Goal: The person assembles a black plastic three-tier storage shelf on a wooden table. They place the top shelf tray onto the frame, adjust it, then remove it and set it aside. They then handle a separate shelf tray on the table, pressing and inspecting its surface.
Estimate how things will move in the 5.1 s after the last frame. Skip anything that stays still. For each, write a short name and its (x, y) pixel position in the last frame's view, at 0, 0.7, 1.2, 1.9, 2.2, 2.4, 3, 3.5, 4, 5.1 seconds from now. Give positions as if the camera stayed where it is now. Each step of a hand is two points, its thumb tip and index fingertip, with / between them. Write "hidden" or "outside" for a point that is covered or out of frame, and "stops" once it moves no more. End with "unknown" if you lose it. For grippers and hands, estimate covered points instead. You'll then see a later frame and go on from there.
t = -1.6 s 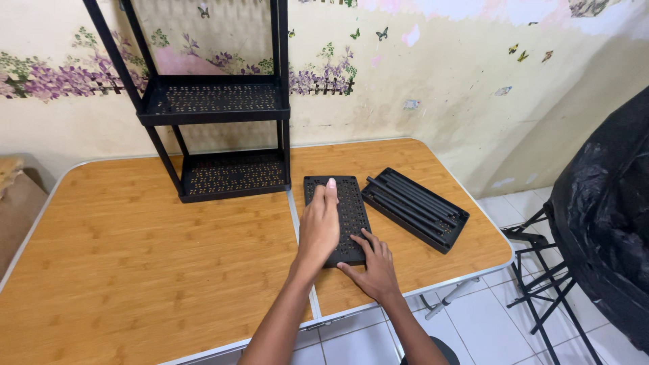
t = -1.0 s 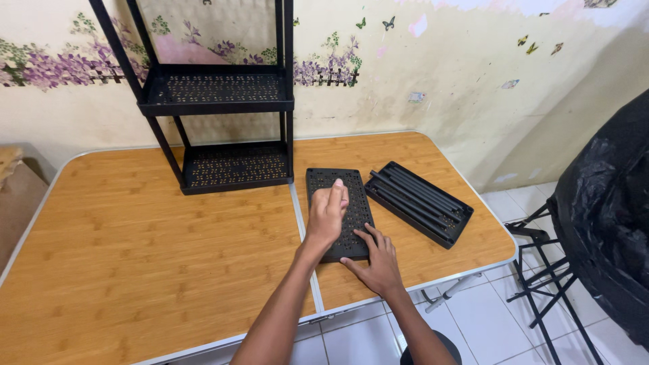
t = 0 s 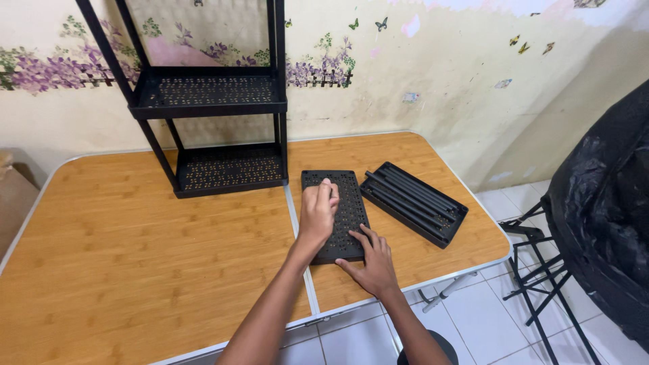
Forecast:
left hand: (325, 178)/(329, 207) (330, 183)/(335, 203) (327, 189)/(332, 216) (318, 183)/(328, 200) (324, 187)/(333, 200) (323, 187)/(332, 206) (327, 183)/(335, 199) (331, 190)/(338, 210) (329, 188)/(325, 215) (330, 184)/(334, 209)

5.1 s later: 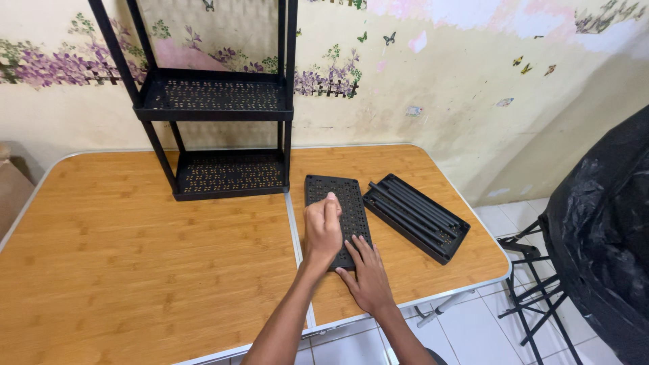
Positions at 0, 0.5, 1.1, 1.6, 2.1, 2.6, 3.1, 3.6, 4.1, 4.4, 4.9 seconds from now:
black plastic tube: (324, 226) (320, 227) (323, 223) (320, 224) (323, 217) (323, 221) (322, 222) (317, 224) (315, 221) (311, 221) (307, 221)
left hand: (331, 194)/(335, 220) (325, 195)/(335, 213) (330, 189)/(335, 218) (333, 191)/(330, 218) (332, 192)/(336, 212) (329, 189)/(327, 215) (335, 230)/(331, 234) (326, 251)/(322, 243) (332, 247)/(322, 241) (331, 244)/(324, 238) (328, 243)/(325, 239)
right hand: (338, 269)/(348, 241) (335, 269)/(346, 241) (336, 269)/(348, 241) (333, 268)/(345, 239) (336, 267)/(348, 240) (336, 266)/(348, 240) (337, 268)/(349, 242) (338, 267)/(349, 240) (364, 253)/(367, 239) (388, 229)/(395, 214) (388, 219)/(392, 207)

